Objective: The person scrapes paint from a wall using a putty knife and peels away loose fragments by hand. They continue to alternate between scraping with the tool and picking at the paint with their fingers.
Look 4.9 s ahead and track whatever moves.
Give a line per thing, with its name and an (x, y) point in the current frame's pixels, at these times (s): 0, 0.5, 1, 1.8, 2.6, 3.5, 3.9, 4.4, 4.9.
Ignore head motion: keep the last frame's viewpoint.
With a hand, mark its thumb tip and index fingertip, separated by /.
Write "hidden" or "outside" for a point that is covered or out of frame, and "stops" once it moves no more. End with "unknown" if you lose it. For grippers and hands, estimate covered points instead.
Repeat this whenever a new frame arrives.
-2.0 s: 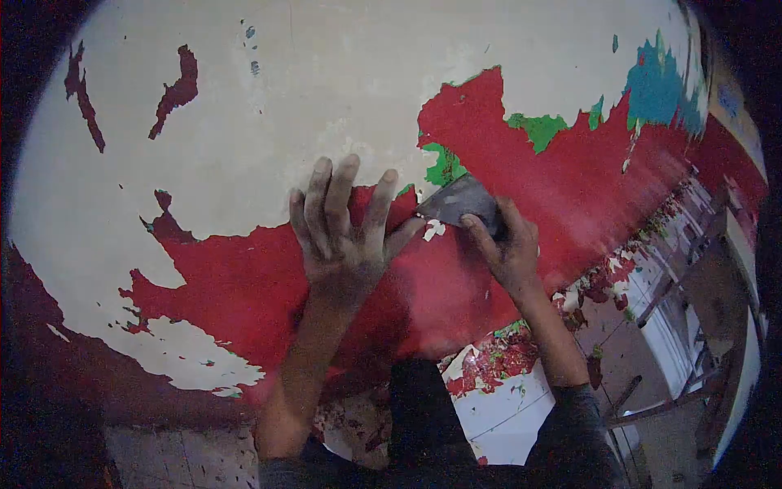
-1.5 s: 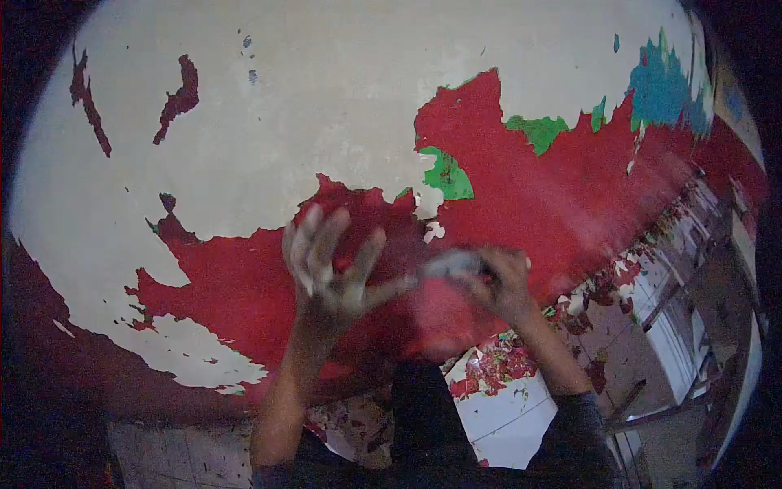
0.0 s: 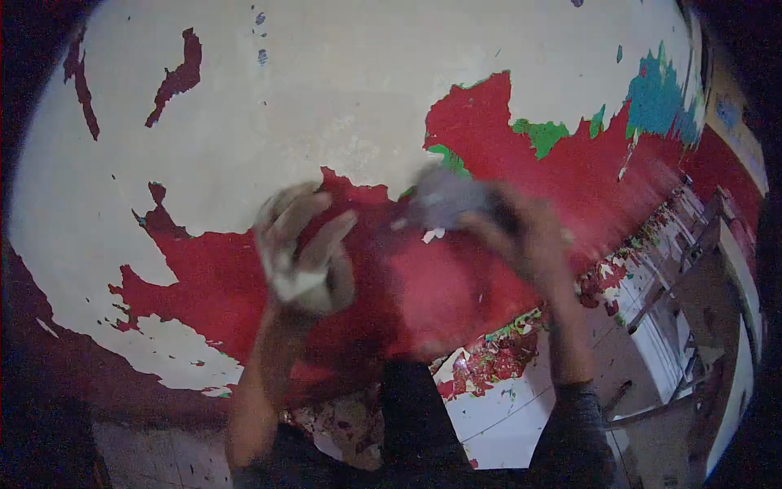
metal putty knife: (470, 202) (489, 175) (485, 137) (492, 128) (475, 127) (476, 150) (456, 179) (490, 130) (449, 180)
left hand: (332, 241)/(343, 215) (301, 252)/(285, 225) (302, 257)/(293, 234) (303, 253)/(296, 233) (307, 250)/(301, 231) (318, 241)/(316, 210) (330, 238)/(329, 202) (322, 241)/(326, 209) (353, 183)/(337, 136)
right hand: (464, 224)/(476, 193) (498, 193)/(508, 171) (484, 158)/(498, 132) (502, 166)/(497, 141) (472, 168)/(460, 147) (475, 193)/(466, 167) (465, 193)/(474, 165) (475, 166)/(489, 139) (443, 196)/(461, 167)

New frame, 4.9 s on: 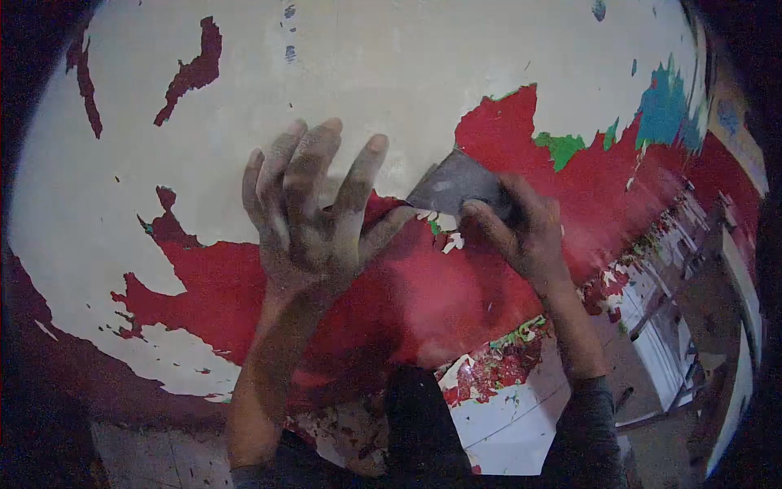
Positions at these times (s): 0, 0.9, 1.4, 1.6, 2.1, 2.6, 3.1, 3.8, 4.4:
metal putty knife: (474, 193) (464, 224) (449, 275) (445, 311) (463, 223) (491, 202) (498, 206) (472, 212) (510, 232)
left hand: (377, 193)/(365, 144) (392, 237)/(399, 199) (389, 297)/(384, 289) (382, 345)/(375, 335) (371, 256)/(380, 236) (387, 246)/(383, 228) (407, 237)/(399, 234) (382, 251)/(396, 234) (385, 273)/(395, 260)
right hand: (469, 209)/(486, 180) (462, 240)/(473, 216) (454, 287)/(459, 265) (443, 327)/(445, 306) (459, 240)/(475, 214) (490, 220)/(504, 186) (499, 225)/(511, 192) (474, 230)/(487, 200) (508, 249)/(521, 225)

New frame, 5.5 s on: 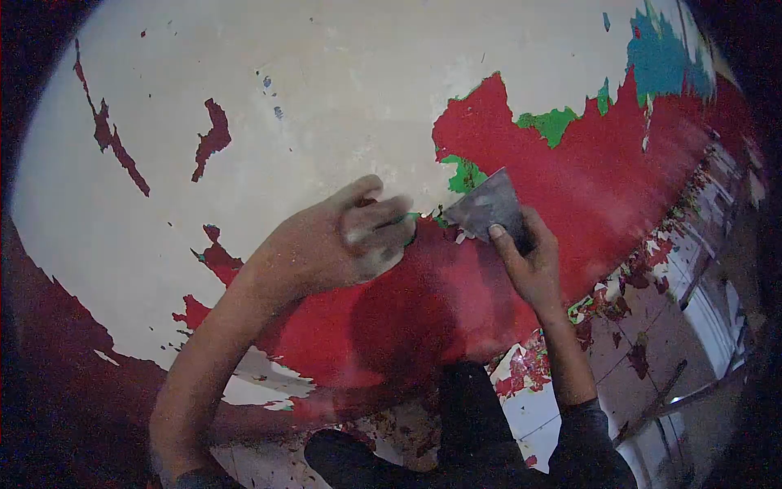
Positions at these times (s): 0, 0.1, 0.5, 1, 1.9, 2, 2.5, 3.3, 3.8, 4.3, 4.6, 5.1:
metal putty knife: (495, 210) (492, 215) (482, 241) (408, 258) (457, 336) (463, 292) (405, 190) (401, 272) (376, 292) (353, 308) (426, 346) (368, 307)
green-backed paint flap: (411, 219) (406, 228) (404, 224) (403, 218) (402, 230) (399, 234) (390, 236) (374, 240) (385, 231) stops
left hand: (376, 253)/(406, 227) (377, 257)/(399, 235) (372, 266)/(385, 253) (368, 287)/(402, 242) (384, 241)/(360, 219) (382, 242)/(363, 220) (352, 260)/(348, 257) (333, 294)/(345, 254) (339, 285)/(369, 257) (348, 348)/(343, 336) (348, 285)/(357, 261) (332, 290)/(348, 276)
right hand: (496, 228)/(502, 213) (491, 230)/(496, 218) (452, 266)/(472, 226) (384, 266)/(405, 232) (432, 352)/(443, 328) (423, 304)/(443, 289) (363, 215)/(389, 200) (368, 279)/(396, 254) (354, 292)/(371, 271) (368, 308)/(355, 279) (419, 360)/(415, 323) (381, 296)/(377, 281)

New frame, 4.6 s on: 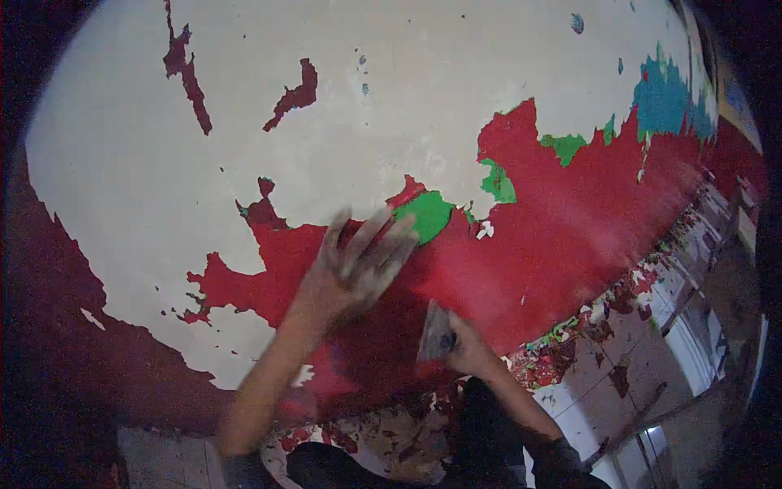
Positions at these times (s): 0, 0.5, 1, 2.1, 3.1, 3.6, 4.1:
metal putty knife: (437, 335) (397, 286) (389, 327) (472, 255) (471, 259) (471, 257) (406, 304)
green-backed paint flap: (425, 215) (422, 215) (413, 222) (413, 222) (412, 221) (410, 220) (407, 217)
left hand: (382, 262)/(396, 240) (371, 263)/(390, 251) (332, 346)/(332, 337) (343, 258)/(351, 248) (352, 267)/(368, 248) (396, 287)/(401, 264) (381, 272)/(385, 256)
right hand: (429, 349)/(430, 312) (408, 278)/(409, 262) (410, 317)/(404, 304) (438, 260)/(452, 253) (439, 260)/(450, 248) (440, 261)/(454, 254) (421, 284)/(426, 280)

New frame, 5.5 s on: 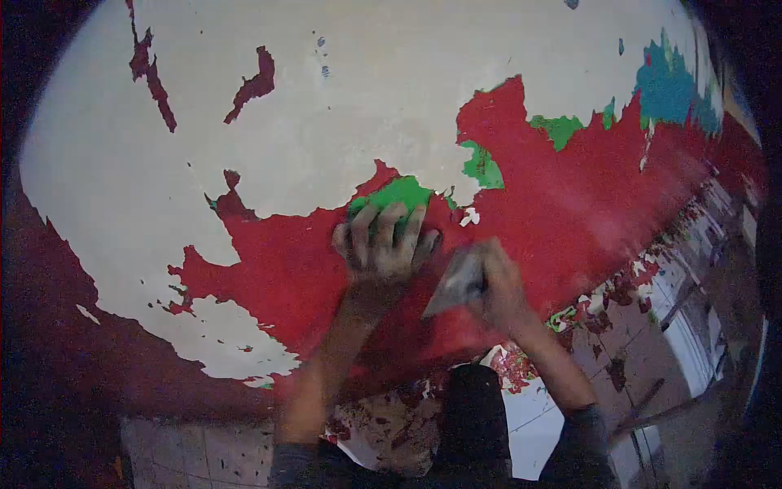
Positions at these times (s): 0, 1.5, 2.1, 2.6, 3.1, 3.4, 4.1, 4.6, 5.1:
metal putty knife: (461, 281) (493, 268) (520, 192) (506, 161) (515, 155) (499, 183) (492, 193) (474, 212) (474, 211)
green-backed paint flap: (393, 198) (378, 206) (375, 217) (377, 218) (381, 219) stops
left hand: (426, 236)/(416, 211) (429, 228)/(434, 211) (420, 262)/(420, 255) (425, 261)/(427, 250) stops
right hand: (460, 289)/(466, 254) (491, 288)/(505, 255) (533, 206)/(526, 171) (539, 167)/(502, 145) (545, 173)/(507, 145) (533, 186)/(497, 167) (532, 195)/(490, 180) (523, 206)/(487, 186) (515, 206)/(470, 196)

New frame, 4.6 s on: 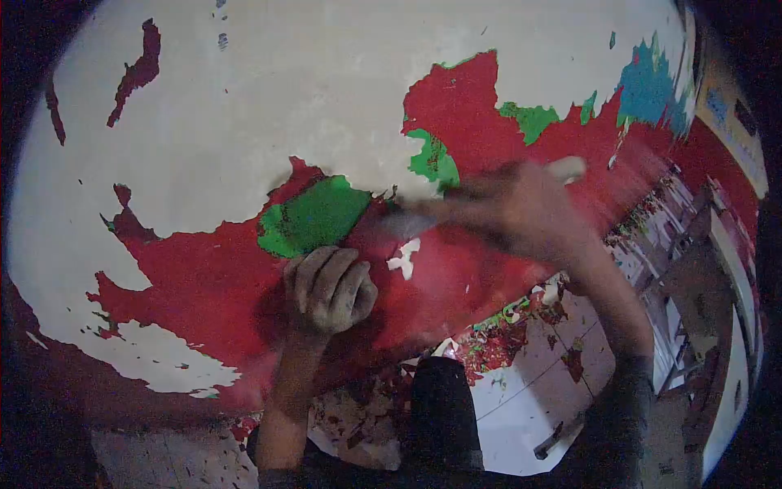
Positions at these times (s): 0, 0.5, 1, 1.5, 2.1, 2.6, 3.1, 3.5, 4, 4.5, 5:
metal putty knife: (422, 219) (422, 218) (433, 168) (458, 135) (441, 167) (431, 176) (398, 252) (405, 216) (473, 228) (461, 271) (427, 276)
green-backed paint flap: (314, 216) (316, 216) (319, 217) (320, 217) (318, 215) (321, 215) (322, 212) (325, 208) (325, 198) stops
left hand: (362, 273)/(362, 264) (367, 275)/(362, 263) (366, 275)/(361, 263) (366, 275)/(360, 266) (365, 273)/(359, 265) (354, 278)/(345, 280) (348, 265)/(342, 258) (333, 270)/(326, 247) (355, 249)/(338, 233) (355, 318)/(348, 308) (328, 263)/(322, 249)
right hand: (484, 212)/(440, 188) (474, 212)/(417, 200) (489, 169)/(438, 127) (491, 156)/(455, 103) (483, 166)/(438, 142) (474, 182)/(412, 160) (433, 248)/(413, 234) (454, 223)/(410, 199) (518, 239)/(462, 198) (500, 275)/(449, 240) (459, 282)/(413, 247)

